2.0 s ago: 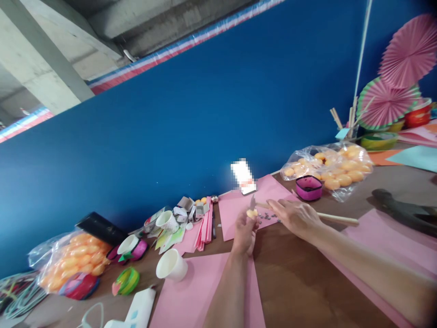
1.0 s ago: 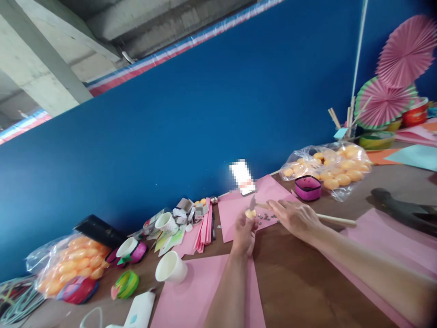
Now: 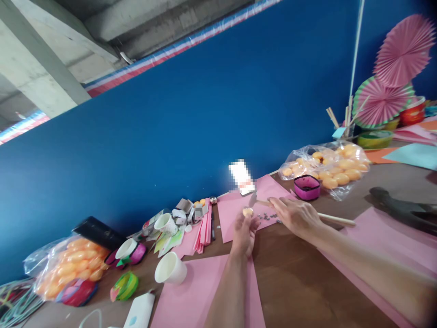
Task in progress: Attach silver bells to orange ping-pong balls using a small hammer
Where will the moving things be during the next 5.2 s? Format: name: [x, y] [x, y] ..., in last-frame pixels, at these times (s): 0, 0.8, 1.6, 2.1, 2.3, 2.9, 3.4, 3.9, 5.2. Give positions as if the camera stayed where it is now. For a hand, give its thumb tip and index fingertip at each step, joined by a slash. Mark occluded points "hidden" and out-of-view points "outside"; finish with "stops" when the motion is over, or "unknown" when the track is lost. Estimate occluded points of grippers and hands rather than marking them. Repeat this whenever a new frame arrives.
small wooden-handled hammer: [300, 211] [299, 213] [321, 207] [320, 212] [321, 212] [324, 213] [326, 212] stops
right hand: [275, 207]/[270, 201] [274, 209]/[269, 203] [293, 198]/[286, 193] [294, 201]/[285, 196] [294, 201]/[286, 197] [293, 201]/[286, 197] [294, 201]/[287, 197] [293, 201]/[285, 197] [279, 208]/[277, 210]

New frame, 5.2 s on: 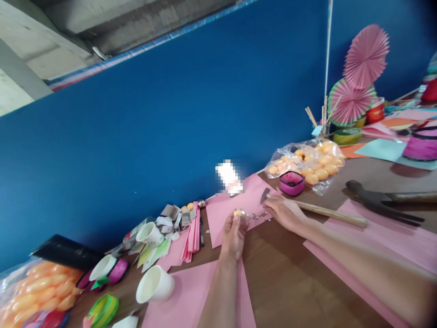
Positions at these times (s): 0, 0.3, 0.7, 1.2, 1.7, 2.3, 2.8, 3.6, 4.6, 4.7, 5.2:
right hand: [267, 207]/[265, 209] [264, 210]/[262, 214] [265, 213]/[263, 215] [263, 212]/[265, 216] [261, 209]/[262, 215] [268, 206]/[264, 209] [266, 209]/[265, 212] [268, 206]/[265, 207] [263, 201]/[264, 199] stops

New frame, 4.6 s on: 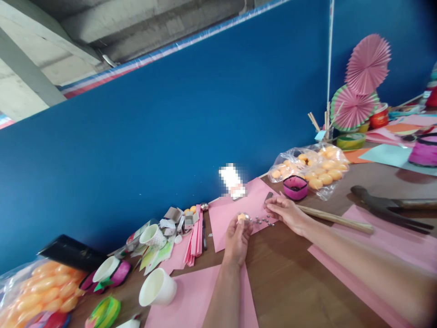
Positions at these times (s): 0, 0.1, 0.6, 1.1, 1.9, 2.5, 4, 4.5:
orange ball with silver bell: [242, 218] [242, 218] [245, 219] [248, 220] [251, 221] stops
left hand: [242, 219]/[241, 213] [243, 219]/[241, 212] [246, 221]/[243, 212] [250, 222]/[244, 212] [255, 226]/[249, 213] stops
right hand: [266, 205]/[267, 203] [266, 207]/[265, 204] [265, 207]/[266, 205] [261, 212]/[261, 213] [257, 220]/[258, 222] stops

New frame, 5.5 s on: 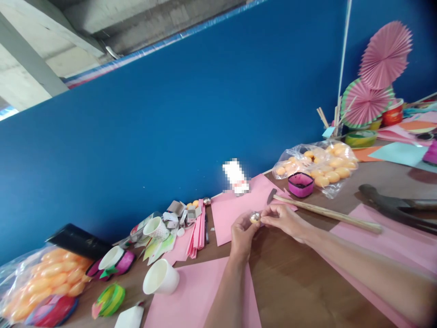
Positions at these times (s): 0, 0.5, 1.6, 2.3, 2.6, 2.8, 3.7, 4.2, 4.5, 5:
left hand: [260, 222]/[252, 209] [260, 223]/[252, 209] [256, 218]/[254, 210] stops
right hand: [261, 219]/[262, 218] [259, 219]/[256, 212] [259, 217]/[255, 211] [259, 220]/[255, 212] [259, 223]/[255, 213] [259, 222]/[254, 214] stops

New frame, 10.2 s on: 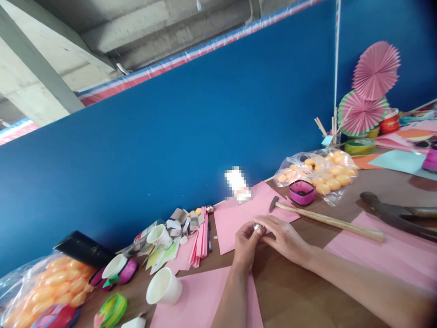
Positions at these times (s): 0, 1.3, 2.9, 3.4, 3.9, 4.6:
right hand: [265, 233]/[253, 219] [264, 234]/[253, 227] [266, 233]/[259, 226] [268, 231]/[253, 225] [267, 231]/[256, 223] [265, 233]/[253, 223]

